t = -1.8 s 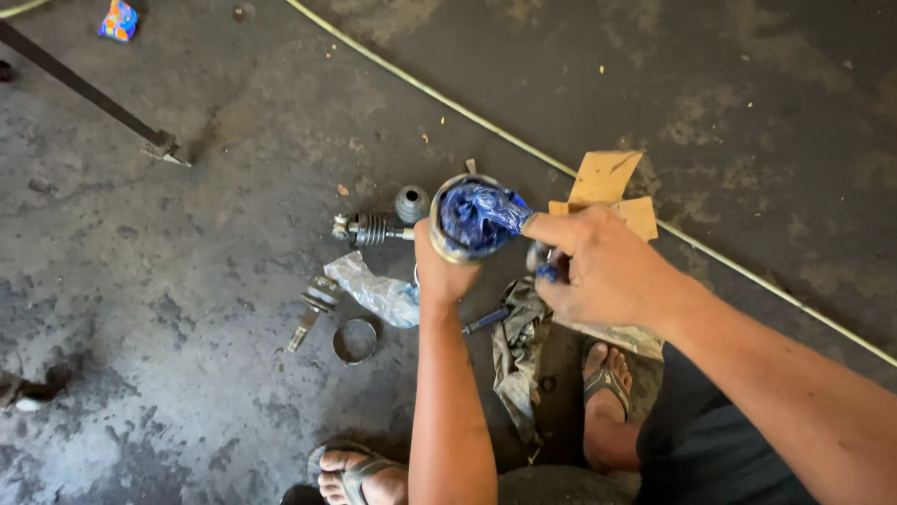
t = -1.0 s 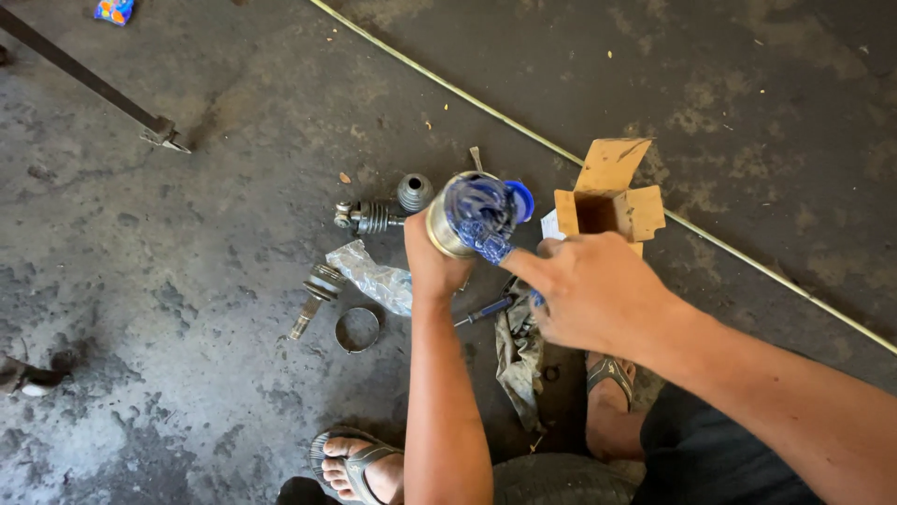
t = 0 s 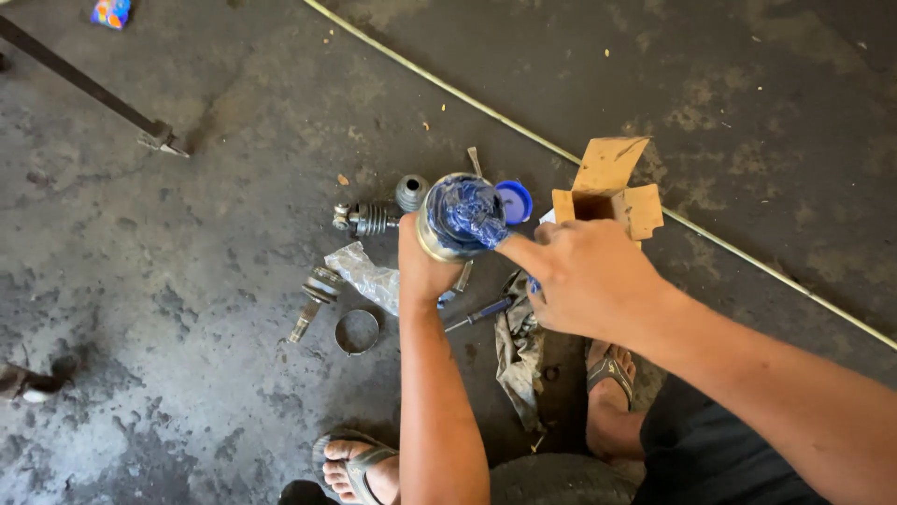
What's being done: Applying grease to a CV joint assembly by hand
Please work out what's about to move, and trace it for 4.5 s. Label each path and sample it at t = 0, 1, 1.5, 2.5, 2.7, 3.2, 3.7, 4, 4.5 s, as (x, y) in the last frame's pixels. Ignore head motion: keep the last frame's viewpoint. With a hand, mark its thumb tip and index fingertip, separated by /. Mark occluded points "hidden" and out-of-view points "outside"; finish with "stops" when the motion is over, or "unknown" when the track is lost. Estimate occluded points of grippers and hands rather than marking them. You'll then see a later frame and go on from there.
metal CV joint housing: (458, 219) (466, 220) (464, 220) (462, 226) (471, 235) (480, 248) (490, 249) (489, 244) (466, 239)
left hand: (474, 233)/(467, 242) (482, 228)/(479, 232) (479, 231)/(479, 230) (471, 230)/(464, 248) (487, 238)/(479, 244) (488, 250)/(481, 246) (498, 265)/(487, 238) (501, 247)/(491, 249) (480, 256)/(478, 263)
right hand: (541, 283)/(507, 247) (542, 279)/(519, 249) (543, 283)/(510, 233) (529, 297)/(501, 253) (538, 293)/(515, 259) (538, 291)/(517, 272) (539, 294)/(522, 271) (535, 298)/(523, 277) (552, 286)/(497, 245)

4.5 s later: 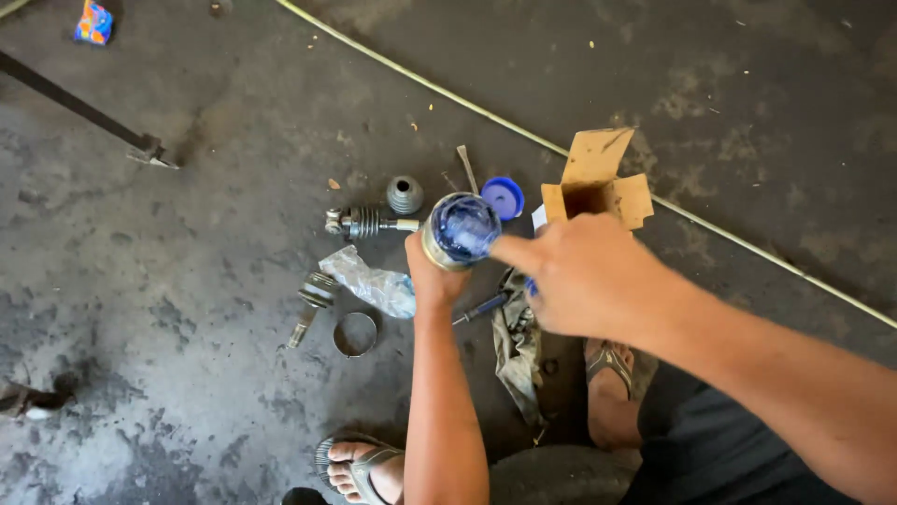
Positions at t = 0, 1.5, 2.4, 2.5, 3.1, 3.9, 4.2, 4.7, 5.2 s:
metal CV joint housing: (460, 231) (455, 225) (453, 230) (453, 230) (401, 227) (399, 227) (393, 230) (397, 229) (388, 238)
left hand: (474, 248)/(473, 255) (463, 238)/(459, 235) (460, 244)/(461, 238) (460, 245)/(460, 237) (418, 242)/(407, 230) (405, 237)/(394, 246) (395, 240)/(388, 246) (396, 240)/(391, 248) (395, 251)/(387, 252)
right hand: (545, 276)/(489, 238) (534, 244)/(517, 227) (537, 273)/(508, 242) (536, 274)/(504, 238) (498, 278)/(504, 259) (428, 277)/(427, 284) (448, 270)/(439, 275) (446, 275)/(430, 276) (469, 295)/(446, 288)

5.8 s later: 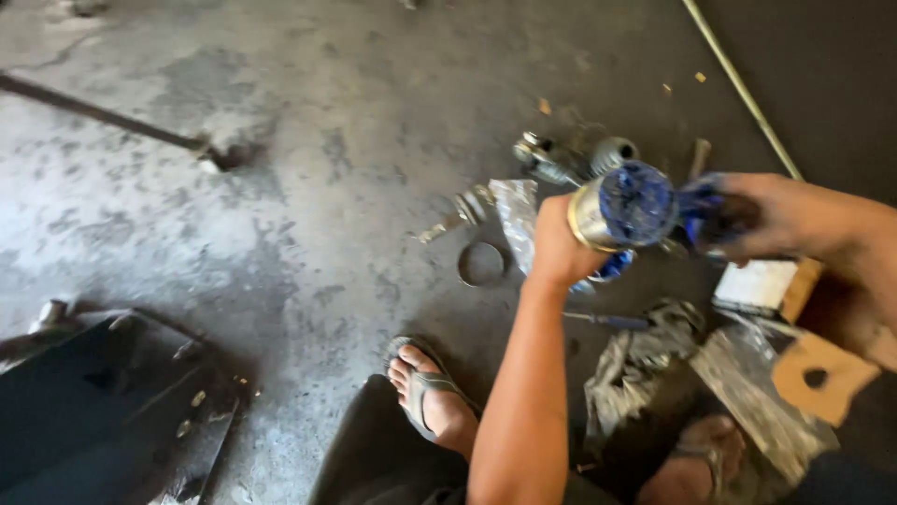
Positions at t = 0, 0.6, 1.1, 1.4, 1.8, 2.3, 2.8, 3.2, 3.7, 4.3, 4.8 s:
metal CV joint housing: (622, 208) (488, 139) (270, 69) (209, 178) (249, 203) (308, 209) (323, 199) (325, 214) (335, 198) (353, 194) (362, 191)
left hand: (622, 235)/(613, 204) (502, 169)/(485, 142) (314, 139)/(268, 109) (255, 203)/(230, 186) (296, 230)/(270, 206) (341, 246)/(322, 227) (357, 252)/(338, 224) (353, 245)/(336, 221) (361, 235)/(341, 212) (379, 237)/(363, 216) (382, 241)/(370, 217)
right hand: (734, 264)/(686, 207) (595, 227)/(562, 171) (434, 209)/(348, 97) (342, 275)/(299, 244) (382, 264)/(316, 201) (395, 239)/(310, 224) (421, 243)/(331, 225) (423, 242)/(337, 242) (429, 219)/(382, 227) (455, 243)/(353, 249) (449, 240)/(331, 205)

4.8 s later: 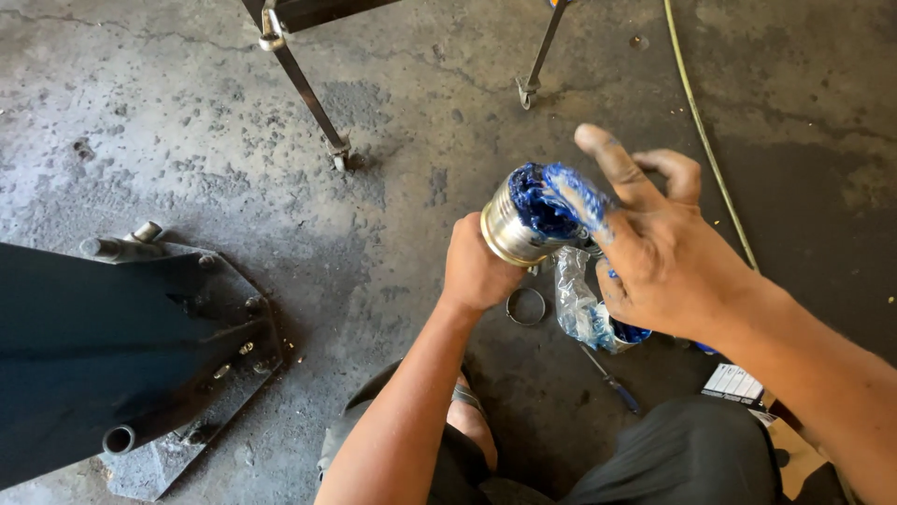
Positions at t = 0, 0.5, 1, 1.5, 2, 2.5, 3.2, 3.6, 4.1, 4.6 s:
metal CV joint housing: (528, 216) (542, 227) (545, 244) (563, 249) (613, 261) (693, 297) (707, 335) (694, 351) stops
left hand: (530, 251)/(522, 236) (538, 260)/(530, 242) (536, 273)/(524, 249) (554, 278)/(549, 259) (605, 294)/(597, 277) (685, 315)/(687, 298) (707, 352)/(706, 339) (699, 362)/(683, 359) stops
right hand: (610, 243)/(574, 193) (621, 247)/(582, 214) (619, 265)/(583, 209) (674, 262)/(635, 217) (708, 320)/(682, 240) (776, 346)/(762, 311) (822, 389)/(817, 326) (755, 378)/(747, 293) (775, 369)/(743, 318) (768, 380)/(743, 326)

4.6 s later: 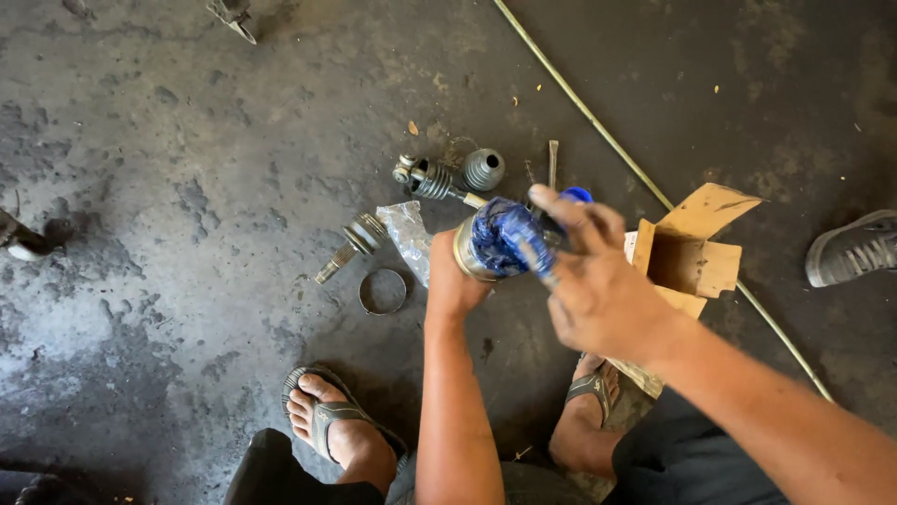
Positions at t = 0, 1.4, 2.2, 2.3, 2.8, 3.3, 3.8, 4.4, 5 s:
metal CV joint housing: (495, 240) (433, 225) (441, 230) (448, 229) (531, 238) (519, 240) (510, 238) (515, 226) (497, 224)
left hand: (503, 257)/(490, 257) (435, 236)/(431, 245) (445, 240)/(440, 246) (453, 241)/(447, 246) (533, 238)/(525, 243) (533, 257)/(524, 261) (520, 251)/(515, 260) (526, 250)/(517, 231) (514, 239)/(509, 220)
right hand: (559, 275)/(516, 234) (493, 248)/(494, 255) (502, 275)/(494, 249) (514, 277)/(508, 239) (581, 341)/(576, 279) (604, 330)/(600, 321) (597, 332)/(572, 298) (589, 309)/(585, 256) (587, 276)/(554, 225)

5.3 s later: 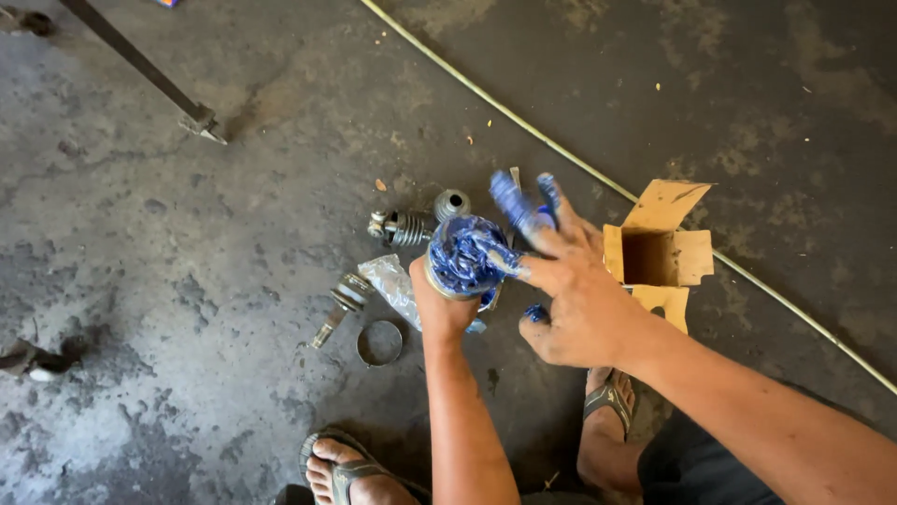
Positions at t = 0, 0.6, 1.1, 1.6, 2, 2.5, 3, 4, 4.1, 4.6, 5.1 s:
metal CV joint housing: (465, 257) (466, 264) (474, 263) (471, 269) (461, 276) (462, 272) (463, 263) (462, 254) (462, 265) (461, 242) (473, 275)
left hand: (484, 270)/(475, 254) (482, 275)/(476, 255) (487, 278)/(478, 263) (485, 270)/(460, 248) (471, 264)/(469, 259) (482, 275)/(455, 252) (480, 276)/(466, 264) (470, 267)/(463, 256) (468, 260)/(465, 254) (464, 267)/(462, 267) (484, 274)/(473, 265)
right hand: (530, 313)/(480, 248) (534, 315)/(513, 277) (533, 317)/(515, 281) (533, 322)/(514, 289) (526, 324)/(504, 282) (528, 312)/(510, 281) (527, 306)/(507, 263) (528, 296)/(504, 280) (528, 294)/(513, 287) (518, 298)/(515, 298) (544, 291)/(514, 250)

